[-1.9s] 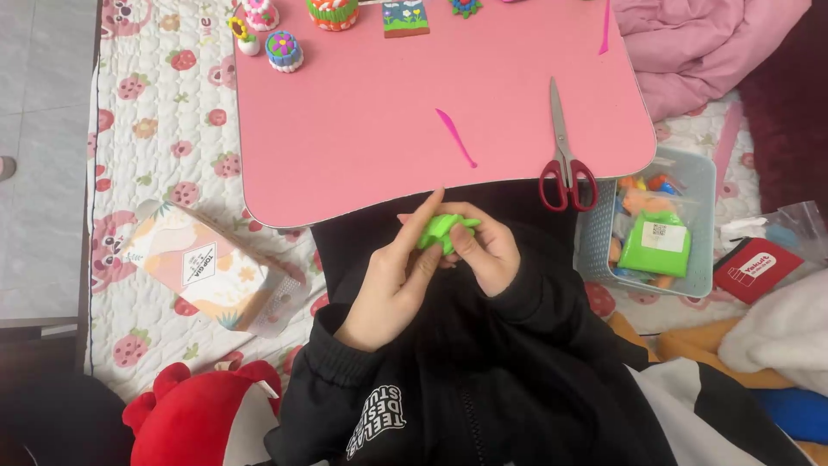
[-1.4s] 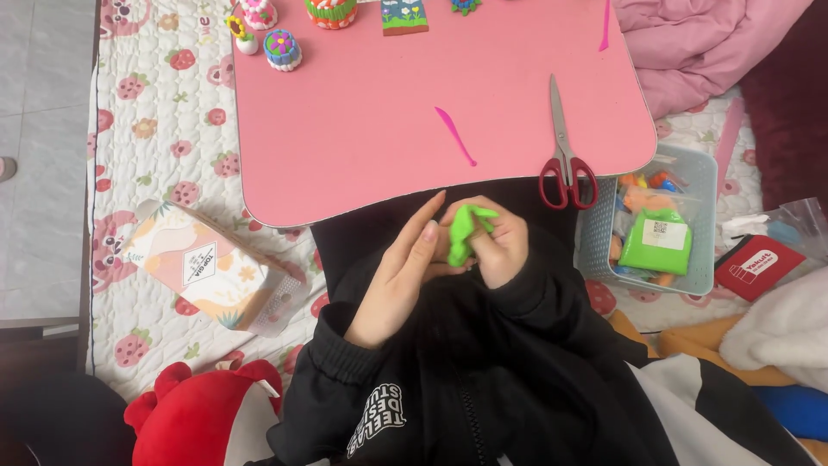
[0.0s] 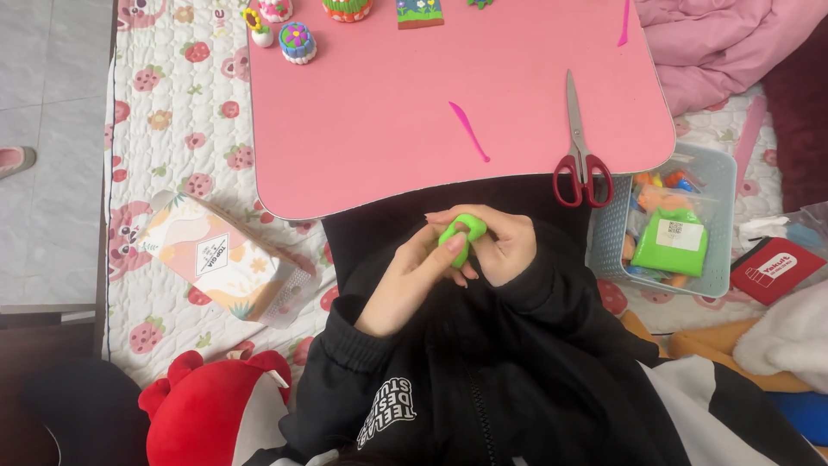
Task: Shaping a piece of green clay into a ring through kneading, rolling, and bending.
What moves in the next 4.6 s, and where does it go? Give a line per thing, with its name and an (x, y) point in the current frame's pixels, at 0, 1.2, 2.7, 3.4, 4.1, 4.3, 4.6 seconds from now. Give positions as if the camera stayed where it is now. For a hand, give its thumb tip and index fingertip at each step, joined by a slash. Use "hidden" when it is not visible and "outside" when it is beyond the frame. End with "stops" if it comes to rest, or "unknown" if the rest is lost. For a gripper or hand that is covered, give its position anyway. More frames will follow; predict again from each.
piece of green clay: (462, 234) (468, 229) (464, 201) (436, 209) (436, 222) (446, 236) (451, 227)
left hand: (458, 238)/(470, 238) (460, 246)/(475, 230) (472, 219)/(470, 165) (446, 208)/(429, 174) (440, 218)/(459, 225) (447, 227)/(454, 249) (448, 223)/(466, 221)
right hand: (459, 217)/(439, 220) (475, 220)/(456, 214) (472, 195)/(450, 191) (444, 228)/(429, 187) (450, 235)/(429, 183) (453, 260)/(419, 208) (454, 240)/(428, 209)

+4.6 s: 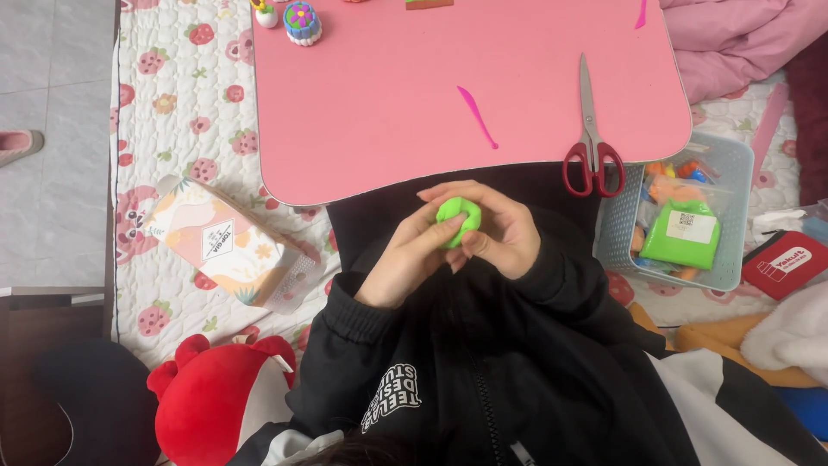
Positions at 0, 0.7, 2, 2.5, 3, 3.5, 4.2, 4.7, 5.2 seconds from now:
piece of green clay: (459, 217) (471, 209) (479, 209) (445, 206) (457, 216) (475, 213) (455, 219) (457, 215) (490, 208)
left hand: (456, 213)/(474, 211) (471, 214)/(480, 231) (460, 209)/(482, 212) (477, 215)/(464, 191) (459, 212)/(468, 234) (447, 203)/(484, 210) (455, 212)/(471, 209) (458, 207)/(472, 222) (456, 202)/(495, 217)
right hand: (462, 231)/(436, 198) (472, 194)/(453, 192) (470, 212)/(457, 194) (447, 206)/(437, 171) (458, 249)/(438, 184) (480, 213)/(457, 199) (472, 227)/(441, 168) (467, 226)/(442, 168) (487, 197)/(464, 185)

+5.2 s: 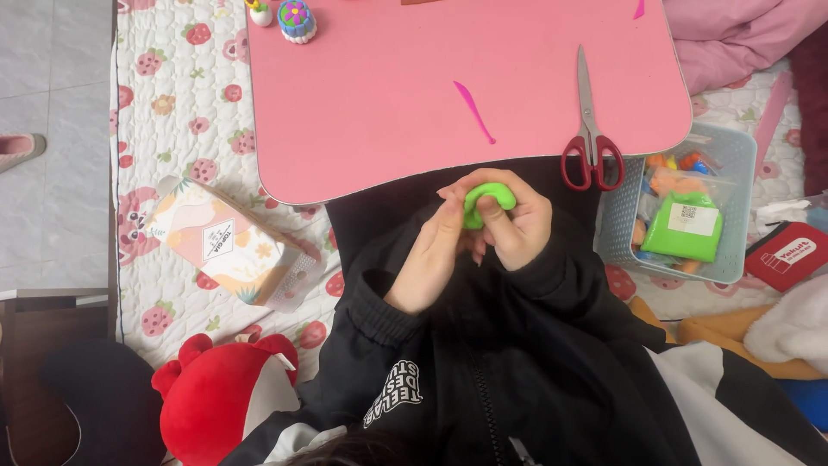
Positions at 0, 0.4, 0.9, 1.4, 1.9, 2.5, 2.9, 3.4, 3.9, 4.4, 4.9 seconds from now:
piece of green clay: (486, 202) (464, 212) (478, 220) (475, 210) (448, 210) (458, 216) (466, 198) (461, 194) (441, 199) (457, 212) (469, 200)
left hand: (452, 197)/(493, 212) (469, 196)/(482, 232) (477, 215)/(487, 242) (452, 195)/(490, 224) (462, 206)/(467, 206) (459, 209)/(463, 246) (472, 196)/(484, 237) (458, 185)/(474, 211) (446, 189)/(455, 212) (462, 202)/(471, 255) (486, 217)/(483, 229)
right hand: (483, 191)/(460, 179) (470, 191)/(439, 165) (495, 244)/(433, 188) (486, 195)/(456, 190) (459, 213)/(430, 179) (470, 217)/(428, 194) (484, 192)/(442, 181) (463, 173)/(440, 180) (457, 210)/(430, 158) (470, 211)/(437, 182) (478, 182)/(459, 179)

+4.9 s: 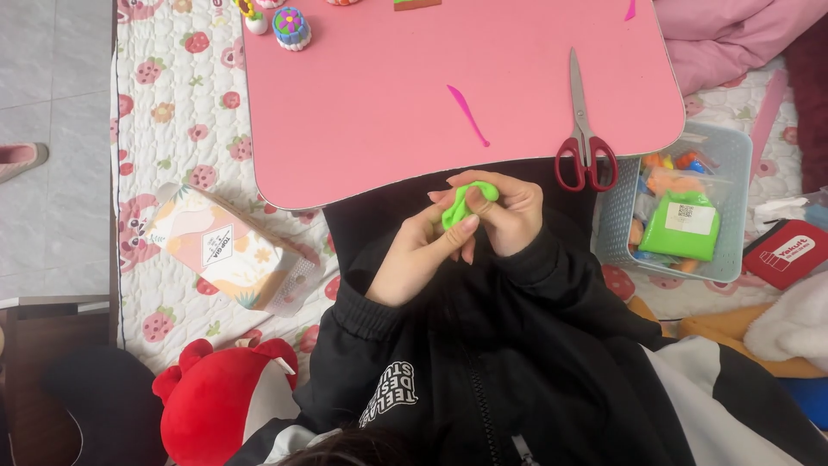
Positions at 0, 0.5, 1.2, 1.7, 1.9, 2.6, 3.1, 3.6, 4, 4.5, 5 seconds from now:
piece of green clay: (466, 202) (461, 204) (477, 193) (509, 191) (512, 194) (497, 173) (506, 192) (503, 175) (500, 184) (456, 168) (452, 190)
left hand: (482, 218)/(481, 230) (450, 214)/(452, 252) (475, 218)/(478, 253) (471, 228)/(468, 248) (467, 224)/(466, 245) (468, 220)/(461, 226) (458, 212)/(465, 225) (445, 207)/(457, 216) (437, 206)/(451, 213) (439, 189)/(422, 153) (460, 212)/(454, 195)
right hand: (475, 184)/(457, 181) (487, 198)/(438, 157) (480, 172)/(450, 171) (514, 152)/(533, 190) (512, 158)/(543, 195) (519, 136)/(499, 158) (536, 148)/(534, 196) (531, 130)/(506, 150) (498, 134)/(523, 180) (481, 138)/(442, 155) (488, 145)/(447, 176)

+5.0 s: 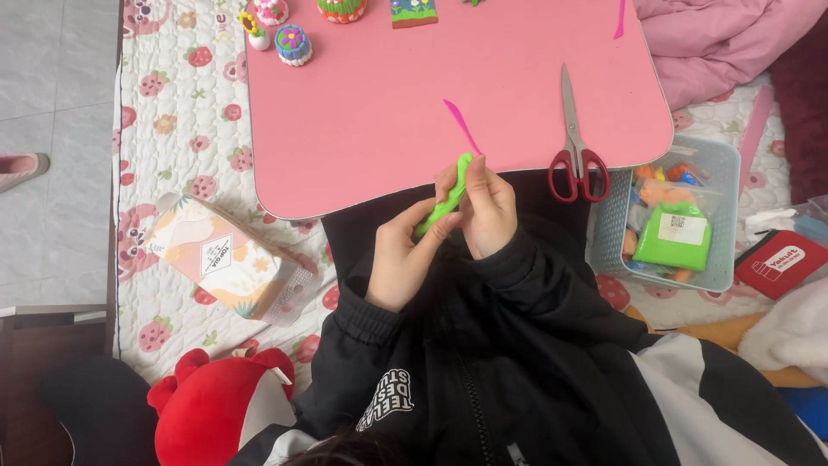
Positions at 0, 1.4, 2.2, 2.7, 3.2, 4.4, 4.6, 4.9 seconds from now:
piece of green clay: (449, 199) (420, 207) (435, 211) (437, 205) (433, 202) (422, 204) (417, 208) (416, 208)
left hand: (456, 221)/(451, 205) (420, 209)/(413, 199) (418, 208)/(413, 206) (428, 217)/(418, 198) (414, 206)/(412, 196) (423, 215)/(411, 192) (412, 209)/(407, 201) (415, 209)/(408, 202)
right hand: (483, 156)/(443, 185) (423, 211)/(426, 196) (422, 224)/(425, 199) (433, 213)/(434, 193) (436, 211)/(436, 185) (436, 210)/(435, 185) (437, 211)/(434, 190) (427, 220)/(429, 185)

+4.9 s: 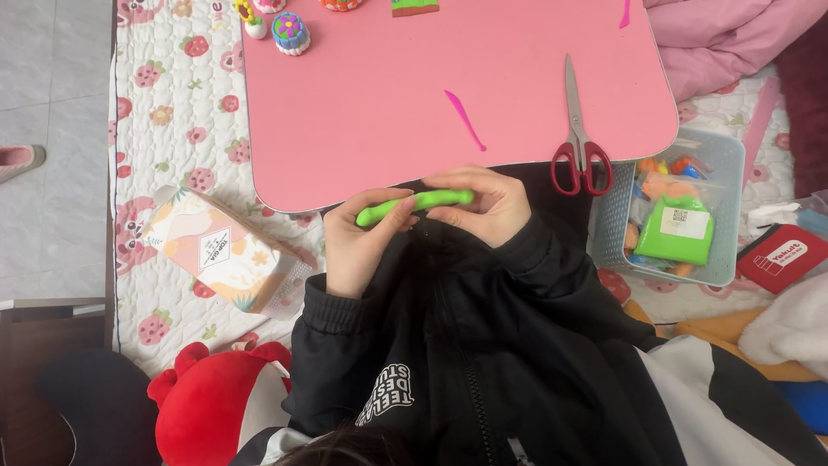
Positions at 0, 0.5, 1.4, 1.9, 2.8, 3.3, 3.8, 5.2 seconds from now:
piece of green clay: (415, 201) (423, 206) (424, 201) (419, 191) (422, 197) (435, 189) (436, 198) (443, 210)
left hand: (414, 202)/(407, 194) (427, 210)/(417, 199) (419, 207)/(412, 199) (412, 205)/(402, 183) (371, 190)/(386, 188) (402, 203)/(393, 183) (422, 211)/(408, 188) (440, 215)/(432, 200)
right hand: (427, 213)/(429, 177) (427, 217)/(426, 195) (432, 207)/(432, 190) (438, 195)/(438, 174) (472, 180)/(462, 177) (473, 198)/(476, 174) (474, 200)/(476, 178) (447, 220)/(447, 201)

